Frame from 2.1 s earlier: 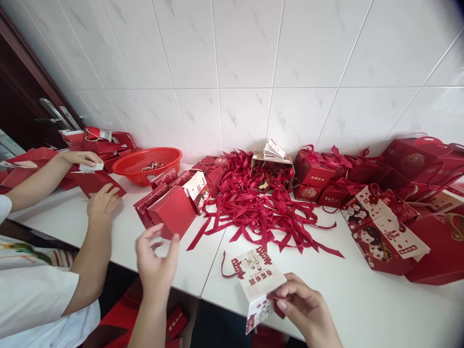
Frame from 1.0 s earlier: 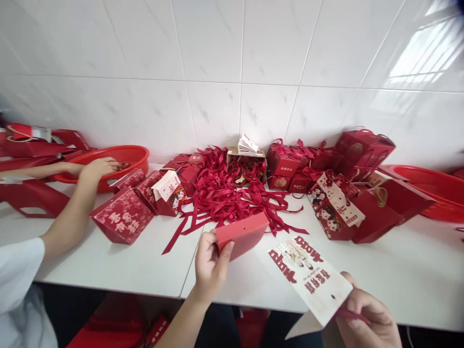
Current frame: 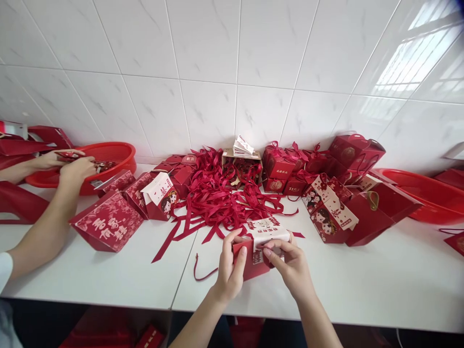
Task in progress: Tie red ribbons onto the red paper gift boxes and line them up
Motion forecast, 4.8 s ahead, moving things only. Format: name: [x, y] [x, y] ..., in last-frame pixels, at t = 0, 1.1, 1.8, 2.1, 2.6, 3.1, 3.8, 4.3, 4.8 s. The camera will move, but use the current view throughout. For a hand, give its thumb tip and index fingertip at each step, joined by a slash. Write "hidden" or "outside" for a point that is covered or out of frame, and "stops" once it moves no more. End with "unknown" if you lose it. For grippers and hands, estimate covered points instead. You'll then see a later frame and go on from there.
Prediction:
small plain red gift box: [252, 262] [256, 264] [257, 266] [256, 266] [256, 267] [258, 261] [260, 261] [265, 262] [267, 262]
white printed folded card: [267, 238] [259, 247] [257, 251] [257, 250] [256, 254] [259, 255] [262, 262] [267, 272] [266, 272]
short red ribbon strap: [268, 258] [264, 254] [259, 251] [257, 250] [257, 246] [260, 249] [244, 264] [253, 286] [250, 276]
left hand: [242, 248]/[241, 231] [250, 244]/[248, 242] [245, 247]/[247, 242] [245, 248]/[247, 244] [247, 251]/[246, 245] unknown
right hand: [265, 247]/[264, 248] [262, 254]/[259, 254] [261, 248]/[257, 249] [260, 249]/[256, 249] [260, 246]/[263, 235] [261, 249]/[267, 252] [268, 274]/[275, 274] [268, 289]/[273, 289] [269, 291]/[272, 290]

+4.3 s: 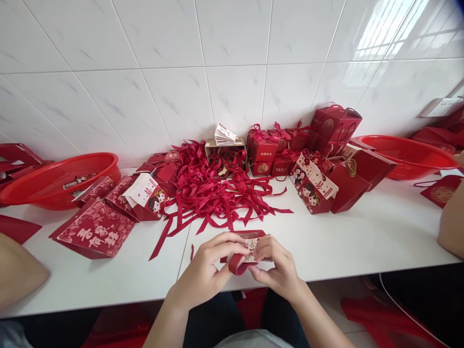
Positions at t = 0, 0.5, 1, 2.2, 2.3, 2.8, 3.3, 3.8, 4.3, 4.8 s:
white printed folded card: [250, 250] [248, 251] [248, 251] [249, 244] [248, 243] [246, 246] [246, 250] [243, 259] [249, 249] [254, 242]
short red ribbon strap: [237, 265] [234, 257] [234, 258] [236, 263] [236, 264] [235, 268] [234, 272] [237, 277] [240, 279] [243, 247]
left hand: [236, 257]/[250, 250] [243, 250]/[250, 242] [243, 253]/[249, 252] [239, 259]/[251, 258] [240, 259]/[252, 260] [234, 260]/[250, 265] [235, 273]/[250, 263] [226, 249]/[247, 255] [240, 266]/[253, 260] [236, 242]/[252, 240]
right hand: [251, 265]/[255, 264] [252, 266]/[254, 265] [253, 265]/[254, 264] [249, 261]/[246, 244] [249, 261]/[243, 247] [249, 263]/[243, 257] [247, 277]/[241, 268] [252, 276]/[245, 270] [253, 269]/[247, 266] [250, 247]/[248, 238]

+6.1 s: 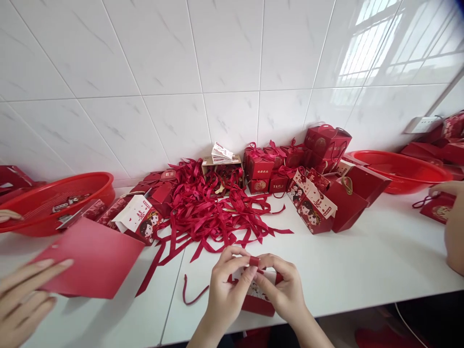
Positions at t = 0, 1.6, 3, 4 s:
small plain red gift box: [256, 298] [286, 198] [287, 194] [287, 194]
white printed folded card: [256, 284] [286, 188] [287, 185] [287, 185]
short red ribbon strap: [254, 262] [294, 176] hidden hidden
short red ribbon strap: [188, 301] [188, 301] [188, 301] [232, 287]
pile of red ribbons: [214, 215] [205, 211] [207, 219] [207, 219]
left hand: [252, 264]/[258, 266] [234, 219]/[229, 211] [175, 263]/[179, 257] [229, 276]/[233, 281]
right hand: [253, 271]/[256, 275] [283, 211]/[289, 208] [270, 215]/[273, 207] [231, 266]/[230, 262]

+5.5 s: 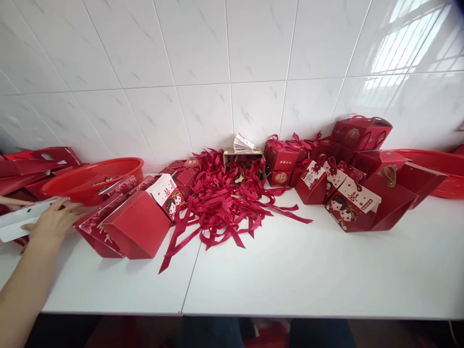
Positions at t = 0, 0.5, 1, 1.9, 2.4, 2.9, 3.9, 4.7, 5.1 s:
short red ribbon strap: hidden hidden hidden hidden hidden [249, 220] [261, 234] [267, 232] [272, 197]
red gift box with cartoon couple and cream flap: [167, 196] [167, 196] [167, 196] [167, 196] [167, 196] [167, 196] [167, 196] [168, 198] [205, 175]
left hand: [118, 203]/[133, 206] [46, 173]/[71, 209] [275, 340]/[276, 341] unknown

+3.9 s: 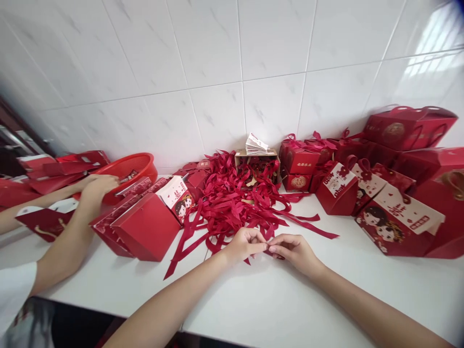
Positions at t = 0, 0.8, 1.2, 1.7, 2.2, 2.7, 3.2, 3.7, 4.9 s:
short red ribbon strap: [271, 251] [277, 257] [282, 226] [277, 187] [272, 183] [272, 183] [271, 183] [279, 181] [252, 175]
red gift box with cartoon couple and cream flap: [178, 199] [178, 199] [213, 177] [270, 181] [269, 186] [269, 185] [269, 185] [272, 185] [280, 192]
left hand: [268, 243]/[265, 248] [179, 193]/[163, 182] [206, 167]/[185, 139] [262, 167]/[251, 148] [258, 164]/[256, 165] [257, 165]/[254, 166] [258, 166]/[255, 167] [275, 184]/[263, 170] [250, 170]/[253, 154]
right hand: [269, 248]/[267, 250] [270, 251]/[270, 254] [281, 217]/[278, 218] [274, 174]/[274, 174] [272, 174]/[275, 169] [272, 174]/[274, 168] [272, 173]/[274, 169] [277, 173]/[291, 167] [276, 202]/[286, 187]

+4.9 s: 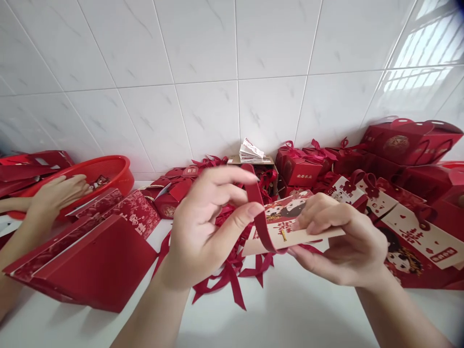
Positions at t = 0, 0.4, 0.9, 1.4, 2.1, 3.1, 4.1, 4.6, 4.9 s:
short red ribbon strap: [258, 211] [271, 233] [270, 237] [274, 245] [282, 255] [276, 222] [385, 198] [381, 204] [381, 204]
red gift box with cartoon couple and cream flap: [289, 222] [297, 223] [296, 221] [296, 215] [289, 215] [298, 214] [377, 235] stops
pile of red ribbons: [228, 253] [228, 253] [228, 253] [228, 253] [228, 253] [228, 253] [228, 253] [247, 234] [238, 236]
left hand: [255, 205]/[263, 184] [271, 217]/[290, 217] [281, 225]/[297, 223] [278, 235]/[297, 243] [272, 237]/[292, 245] [275, 222]/[291, 217] unknown
right hand: [290, 245]/[311, 234] [295, 245]/[306, 240] [294, 243]/[309, 238] [294, 241]/[312, 235] [293, 239]/[322, 240] [298, 231]/[333, 239] [392, 214]/[402, 214] [302, 240]/[300, 232] [281, 260]/[282, 258]

